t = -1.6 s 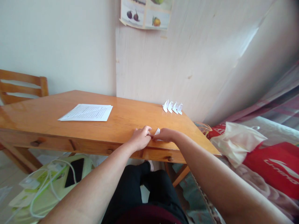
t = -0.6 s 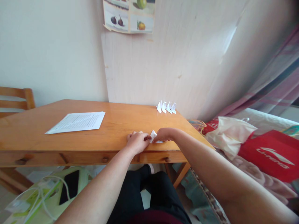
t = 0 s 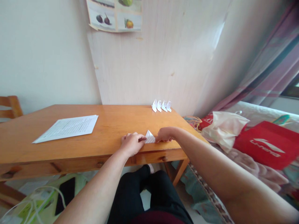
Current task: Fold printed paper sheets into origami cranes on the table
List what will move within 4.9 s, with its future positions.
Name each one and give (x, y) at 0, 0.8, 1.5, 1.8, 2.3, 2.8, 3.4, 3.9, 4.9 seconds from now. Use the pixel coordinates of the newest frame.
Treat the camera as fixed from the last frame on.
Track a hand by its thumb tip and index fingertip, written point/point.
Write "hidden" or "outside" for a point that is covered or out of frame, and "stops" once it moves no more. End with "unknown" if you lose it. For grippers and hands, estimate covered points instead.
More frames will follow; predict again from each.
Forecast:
left hand: (144, 142)/(146, 140) (143, 144)/(146, 140) (147, 142)/(147, 132) (145, 143)/(149, 134) (147, 147)/(152, 142) (145, 148)/(150, 146) (145, 148)/(147, 148) (143, 145)/(143, 149) (149, 143)/(141, 148)
right hand: (157, 144)/(163, 143) (154, 140)/(154, 138) (153, 136)/(154, 135) (157, 128)/(153, 135) (156, 140)/(157, 139) (157, 152)/(155, 146) (157, 149)/(157, 150) (155, 144)/(159, 147) (155, 144)/(160, 147)

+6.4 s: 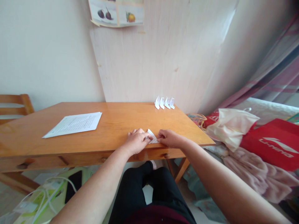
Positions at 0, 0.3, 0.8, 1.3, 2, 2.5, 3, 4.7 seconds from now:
left hand: (150, 140)/(152, 139) (151, 139)/(152, 140) (150, 140)/(151, 139) (149, 139)/(152, 140) (146, 141)/(151, 141) (144, 143)/(151, 141) (145, 144)/(151, 142) (147, 144)/(151, 141)
right hand: (160, 141)/(160, 140) (161, 139)/(158, 139) (152, 149)/(153, 147) (152, 151)/(153, 150) (147, 154)/(147, 148) (148, 154)/(144, 146) (145, 157)/(144, 146) (152, 144)/(155, 142)

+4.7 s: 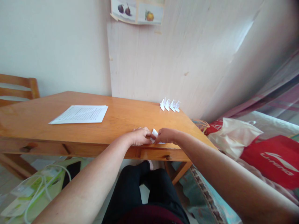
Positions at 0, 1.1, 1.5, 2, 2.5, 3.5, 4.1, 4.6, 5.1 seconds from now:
folded printed paper: (155, 134) (157, 137) (156, 136) (157, 136) (157, 136) (157, 137) (160, 136) (154, 133) (161, 153)
left hand: (151, 143)/(156, 141) (152, 143)/(156, 140) (151, 143)/(156, 140) (159, 142)/(154, 139) (153, 142)/(156, 140) (147, 142)/(154, 139) (157, 150)/(160, 139) (149, 134)/(150, 135) (158, 144)/(156, 149)
right hand: (157, 144)/(159, 142) (167, 145)/(169, 144) (163, 144)/(168, 144) (163, 144)/(167, 144) (164, 144)/(168, 144) (164, 144)/(168, 145) (168, 138)/(167, 137) (179, 130)/(176, 131) (162, 140)/(162, 147)

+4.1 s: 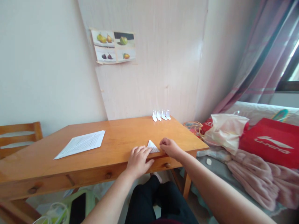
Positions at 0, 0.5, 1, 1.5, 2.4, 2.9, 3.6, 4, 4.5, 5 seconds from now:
folded printed paper: (153, 147) (145, 145) (151, 162) (152, 165) (149, 154) (138, 150) (139, 155) stops
left hand: (152, 161)/(154, 150) (140, 147)/(142, 148) (146, 154)/(147, 159) (146, 154)/(145, 162) (140, 156)/(140, 145) (139, 154)/(142, 146) (138, 152)/(142, 148) (138, 151)/(142, 148) (139, 151)/(143, 148) (137, 150)/(142, 148)
right hand: (162, 147)/(161, 146) (164, 138)/(164, 139) (149, 149)/(152, 156) (149, 149)/(153, 158) (153, 151)/(158, 157) (153, 147)/(156, 156) (149, 161)/(150, 160) (147, 162)/(150, 161) (149, 159)/(149, 155) (149, 160)/(148, 156)

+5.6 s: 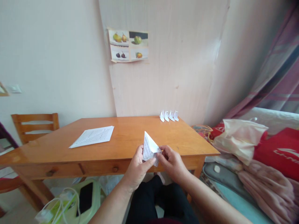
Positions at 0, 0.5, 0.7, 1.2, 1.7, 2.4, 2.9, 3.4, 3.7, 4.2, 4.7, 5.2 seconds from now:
folded printed paper: (150, 148) (152, 149) (150, 149) (150, 152) (153, 145) (156, 137) (156, 138) (157, 137) (157, 137) (156, 135) (157, 136) (155, 137)
left hand: (156, 156)/(153, 146) (149, 151)/(147, 144) (143, 147)/(146, 143) (148, 144)/(151, 145) (153, 135)/(153, 136) (150, 136)/(152, 135) (149, 139)/(155, 134) (149, 139)/(155, 137) (153, 140)/(156, 138) (154, 136)/(155, 139) (152, 135)/(153, 138) (152, 137)/(154, 133)
right hand: (158, 155)/(157, 152) (160, 149)/(160, 159) (160, 150)/(160, 159) (161, 149)/(161, 144) (159, 141)/(161, 144) (158, 139)/(160, 132) (162, 139)/(159, 138) (164, 138)/(160, 138) (164, 137)/(160, 139) (163, 136)/(159, 138) (161, 138)/(159, 137) (162, 135)/(162, 136)

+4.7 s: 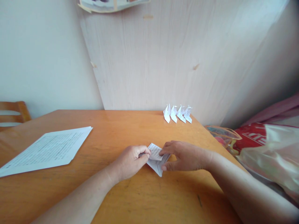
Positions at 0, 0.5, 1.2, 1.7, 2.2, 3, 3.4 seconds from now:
folded printed paper: (156, 159) (153, 159) (153, 157) (153, 156) (153, 155) (155, 154) (153, 153)
left hand: (148, 155)/(150, 161) (147, 158)/(151, 151) (143, 158)/(150, 149) (144, 158)/(150, 148) (144, 154)/(141, 150) (145, 156)/(147, 144) (144, 150)/(144, 148)
right hand: (165, 169)/(161, 161) (165, 154)/(165, 156) (160, 149)/(164, 153) stops

